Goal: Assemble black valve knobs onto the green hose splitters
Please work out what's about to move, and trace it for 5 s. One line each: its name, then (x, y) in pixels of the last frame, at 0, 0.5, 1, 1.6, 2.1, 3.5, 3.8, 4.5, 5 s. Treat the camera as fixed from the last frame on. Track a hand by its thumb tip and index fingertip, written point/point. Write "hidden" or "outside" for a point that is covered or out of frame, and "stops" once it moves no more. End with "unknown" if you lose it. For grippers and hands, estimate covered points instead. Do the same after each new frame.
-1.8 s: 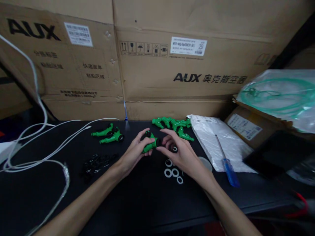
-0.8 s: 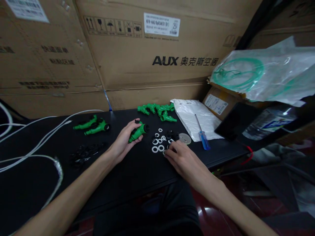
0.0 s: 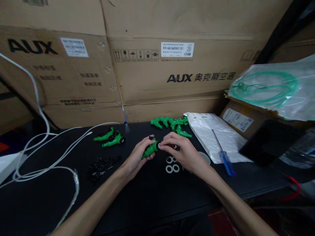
green Y-shaped hose splitter: (151, 149) (152, 145) (151, 139) (158, 133) (159, 133) (154, 134) (153, 134) (148, 137) (149, 136)
white ring washer: (160, 146) (159, 144) (158, 138) (167, 130) (164, 132) (160, 139) (159, 138) hidden hidden
left hand: (156, 140)/(156, 137) (155, 138)/(155, 133) (151, 131)/(154, 130) (128, 159)/(131, 155) (149, 138)/(147, 129) (158, 142)/(153, 125) (158, 140)/(155, 125) (154, 137)/(156, 127) (155, 136)/(156, 127)
right hand: (160, 147)/(160, 149) (159, 145)/(157, 141) (159, 139)/(157, 136) (167, 128)/(166, 128) (164, 133)/(161, 131) (160, 140)/(157, 137) (160, 139)/(157, 135) (157, 144)/(153, 134) (157, 143)/(155, 135)

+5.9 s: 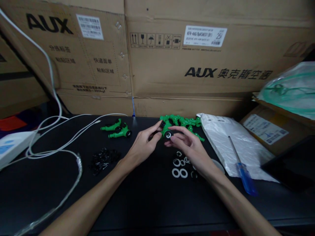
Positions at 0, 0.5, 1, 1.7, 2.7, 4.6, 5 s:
green Y-shaped hose splitter: (166, 130) (166, 130) (165, 127) (151, 137) (126, 130) stops
green Y-shaped hose splitter: (195, 134) hidden hidden hidden (191, 132) (144, 187) (144, 187)
blue-handled screwdriver: (240, 164) (240, 164) (240, 164) (240, 164) (240, 164) hidden (232, 108)
black valve knob: hidden hidden hidden hidden hidden (115, 157) (116, 164)
left hand: (160, 132)/(162, 120) (166, 137)/(165, 119) (169, 137)/(164, 117) (154, 135)/(153, 132) (158, 132)/(160, 127) (114, 156)/(120, 146) (116, 165)/(118, 155)
right hand: (170, 138)/(168, 130) (173, 137)/(176, 135) (175, 135)/(175, 131) (171, 137)/(169, 138) (192, 135)/(194, 139) unknown

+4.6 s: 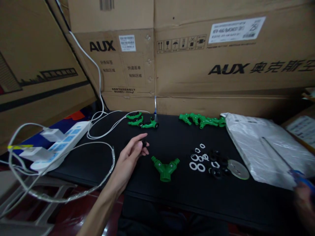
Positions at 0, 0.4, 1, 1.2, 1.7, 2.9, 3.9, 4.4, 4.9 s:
blue-handled screwdriver: hidden (258, 109) (175, 130) (175, 142) (171, 152) (170, 154) (176, 151) (191, 136) (183, 133)
black valve knob: (144, 143) (145, 148) (147, 146) (151, 152) (150, 161) (161, 164) hidden hidden hidden
small screw: hidden hidden hidden hidden hidden hidden hidden (144, 152) (153, 157)
left hand: (144, 142)/(147, 136) (146, 148)/(145, 142) (150, 149)/(144, 142) (151, 146)/(151, 144) (153, 165)/(152, 157) (162, 168)/(166, 162) (133, 148)/(135, 149) (143, 153)/(143, 152) (152, 157)/(153, 159)

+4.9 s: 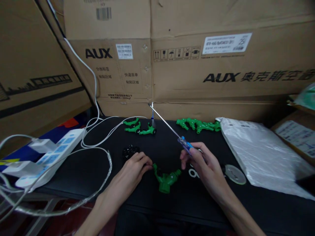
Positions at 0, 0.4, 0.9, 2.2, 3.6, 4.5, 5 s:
green Y-shaped hose splitter: (166, 180) (166, 180) (166, 180) (166, 180) (178, 184) (175, 184) (175, 184)
blue-handled screwdriver: (181, 140) (183, 142) (182, 142) (182, 143) (186, 141) (201, 131) (178, 141)
small screw: (152, 165) (152, 167) (155, 166) (161, 169) (171, 170) (168, 174) (167, 173)
left hand: (151, 166)/(152, 167) (150, 165)/(150, 168) (154, 166)/(156, 166) (160, 170)/(160, 171) (169, 171)/(171, 170) (169, 175)/(173, 175) (170, 177)/(174, 174)
right hand: (191, 149)/(186, 150) (192, 149)/(188, 152) (192, 151)/(188, 154) (192, 151)/(188, 154) (196, 149)/(193, 152) (217, 67)/(207, 99) (175, 93)/(178, 112)

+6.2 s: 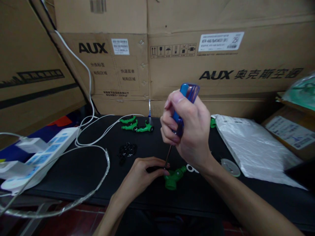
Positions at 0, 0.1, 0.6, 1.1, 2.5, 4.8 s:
blue-handled screwdriver: (174, 134) (173, 136) (170, 129) (179, 127) (179, 133) (175, 109)
right hand: (169, 85)/(174, 109) (176, 78)/(170, 111) (158, 91)/(174, 95) (171, 83)/(183, 89) (175, 85)/(184, 96) (157, 96)/(151, 116)

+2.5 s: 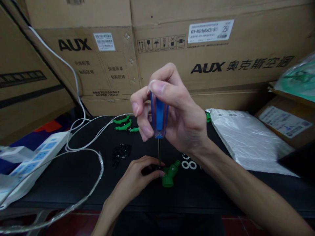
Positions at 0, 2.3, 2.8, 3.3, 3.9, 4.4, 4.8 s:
blue-handled screwdriver: (159, 134) (161, 106) (148, 102) (143, 106) (140, 102) (133, 110) (155, 113)
right hand: (149, 79)/(162, 92) (140, 94)/(136, 116) (144, 85)/(143, 118) (143, 96)/(153, 140) (141, 84)/(151, 127) (124, 93)/(126, 116) (157, 84)/(157, 100)

